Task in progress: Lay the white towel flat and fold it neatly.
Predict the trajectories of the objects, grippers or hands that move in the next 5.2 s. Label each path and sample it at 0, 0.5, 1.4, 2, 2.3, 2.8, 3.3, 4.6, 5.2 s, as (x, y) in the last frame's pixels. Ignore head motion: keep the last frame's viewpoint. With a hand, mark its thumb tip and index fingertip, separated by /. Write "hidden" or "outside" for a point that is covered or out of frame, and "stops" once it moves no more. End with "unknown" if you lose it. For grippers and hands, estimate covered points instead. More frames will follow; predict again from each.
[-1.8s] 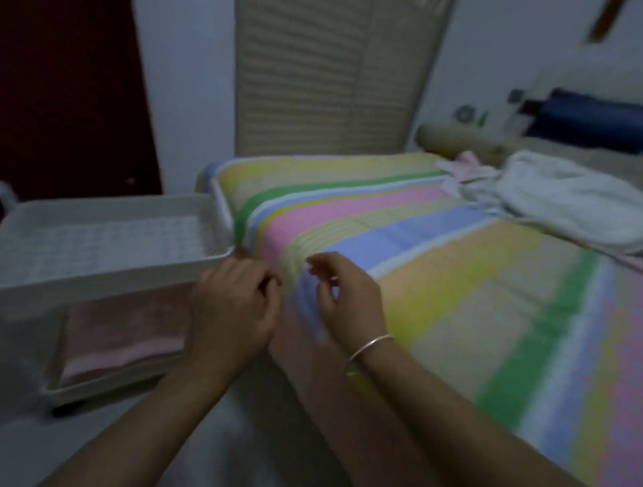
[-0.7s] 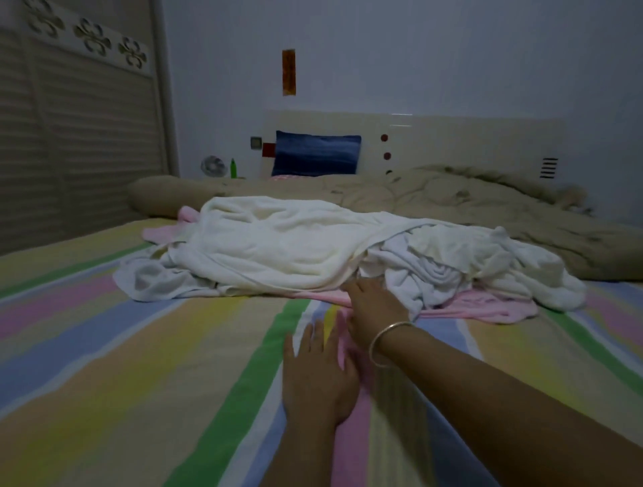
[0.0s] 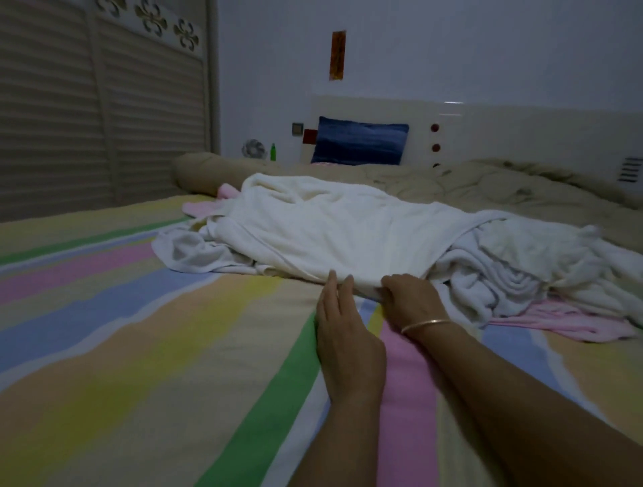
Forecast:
large white towel: (347, 229) (444, 276) hidden hidden outside hidden hidden outside hidden
left hand: (349, 332)/(349, 272) outside unknown
right hand: (383, 288)/(386, 294) (461, 473)/(469, 454) unknown

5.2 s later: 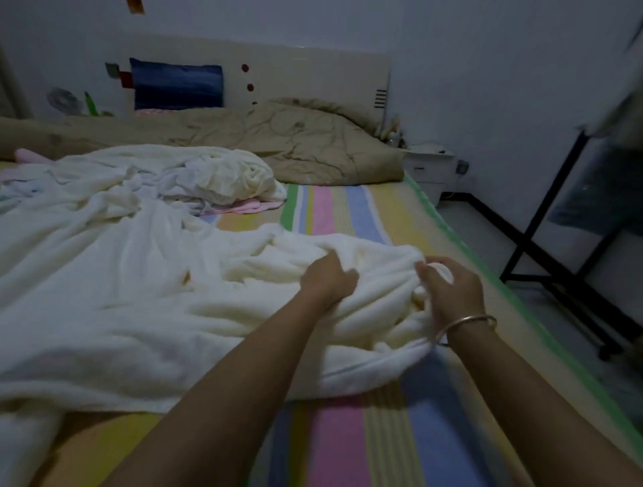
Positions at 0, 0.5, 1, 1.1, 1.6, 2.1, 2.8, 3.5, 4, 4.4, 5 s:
large white towel: (136, 286) (170, 293) (237, 252) (247, 237) (249, 273) (235, 297) (275, 349) (261, 286) (261, 266) (260, 265) (297, 255)
left hand: (354, 270)/(338, 258) (387, 302)/(366, 278) (380, 165)/(383, 164) (393, 162)/(402, 128) (406, 288)/(406, 289) (386, 419)/(399, 399) outside (382, 270)/(377, 259) (368, 244)/(355, 235) (381, 238)/(362, 227) (396, 229)/(380, 217)
right hand: (423, 264)/(419, 264) (460, 332)/(462, 328) (429, 309)/(426, 312) (450, 288)/(446, 291) (458, 308)/(472, 305) (530, 352)/(536, 358) outside (463, 283)/(469, 281) (408, 226)/(417, 237) (390, 214)/(398, 221) (438, 214)/(441, 215)

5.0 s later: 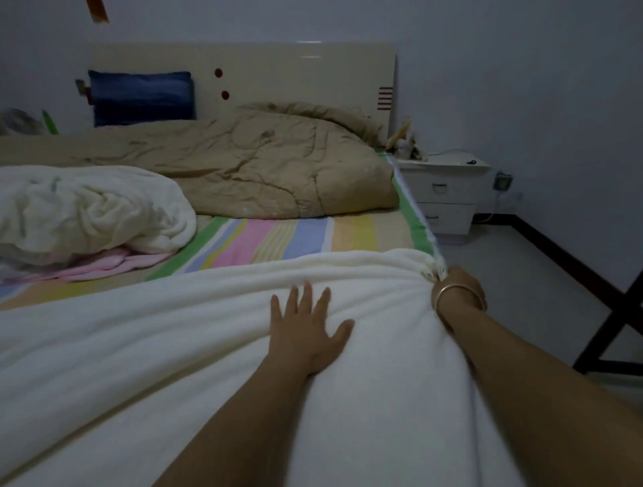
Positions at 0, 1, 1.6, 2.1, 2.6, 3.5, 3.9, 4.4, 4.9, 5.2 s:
large white towel: (131, 377) outside hidden hidden hidden hidden outside outside outside outside
left hand: (348, 318)/(326, 285) outside unknown
right hand: (446, 277)/(452, 276) outside unknown

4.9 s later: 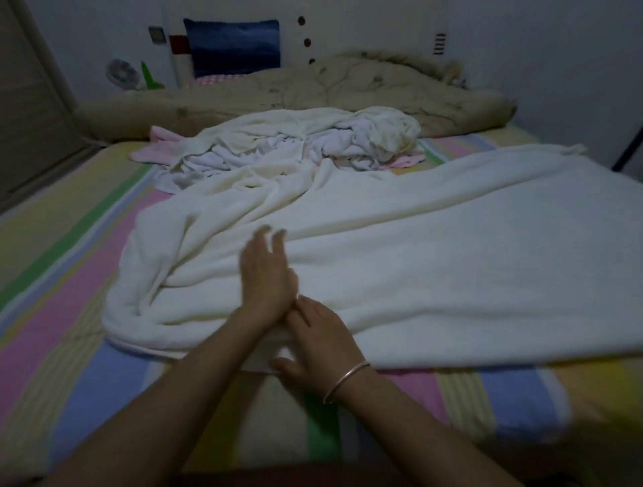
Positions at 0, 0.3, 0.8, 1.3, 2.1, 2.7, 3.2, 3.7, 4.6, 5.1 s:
large white towel: (347, 256) (347, 256) (391, 261) (417, 276) (328, 234) (250, 238) (264, 246) (252, 242) (206, 270) (139, 310)
left hand: (282, 270)/(279, 233) (468, 335)/(467, 330) (436, 392)/(461, 377) (429, 383)/(409, 392) (128, 235)/(143, 250) outside (41, 256)/(40, 274) outside outside outside
right hand: (276, 359)/(283, 316) (467, 352)/(465, 327) (575, 384)/(555, 373) (468, 361)/(456, 357) (153, 248)/(162, 229) (44, 276)/(49, 280) outside (15, 264)/(4, 272) (21, 207)/(31, 211) outside

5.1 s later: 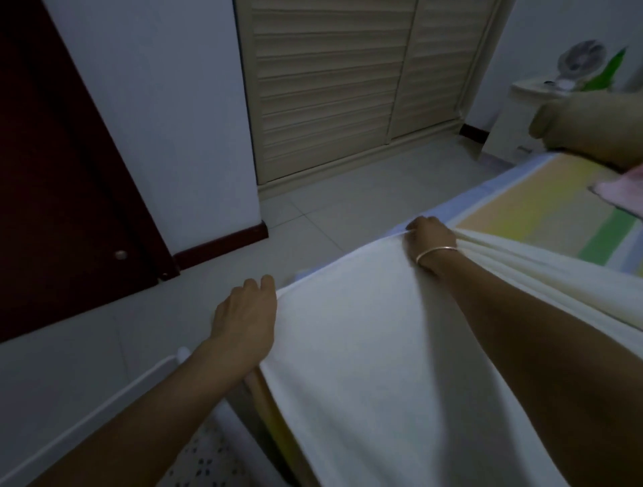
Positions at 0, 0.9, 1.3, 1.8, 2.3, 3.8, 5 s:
large white towel: (482, 377) outside outside outside (594, 305) outside outside
left hand: (260, 315)/(266, 291) (435, 333)/(447, 302) (600, 279)/(607, 270) (589, 212)/(591, 215) (547, 203)/(539, 190) (527, 202)/(503, 192) unknown
right hand: (417, 230)/(413, 223) (539, 438)/(514, 402) outside outside (582, 200)/(599, 176) (540, 199)/(548, 187) unknown

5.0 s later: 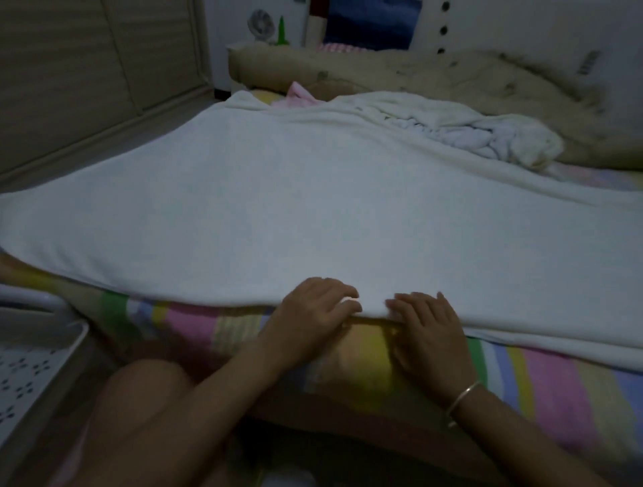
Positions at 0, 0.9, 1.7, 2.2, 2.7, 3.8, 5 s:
large white towel: (402, 226) (402, 226) (603, 302) outside outside outside (538, 222)
left hand: (346, 312)/(354, 306) (334, 368)/(355, 306) outside outside outside outside (540, 214)/(513, 197)
right hand: (396, 336)/(391, 308) (469, 387)/(446, 357) outside outside outside outside (553, 220)/(558, 209)

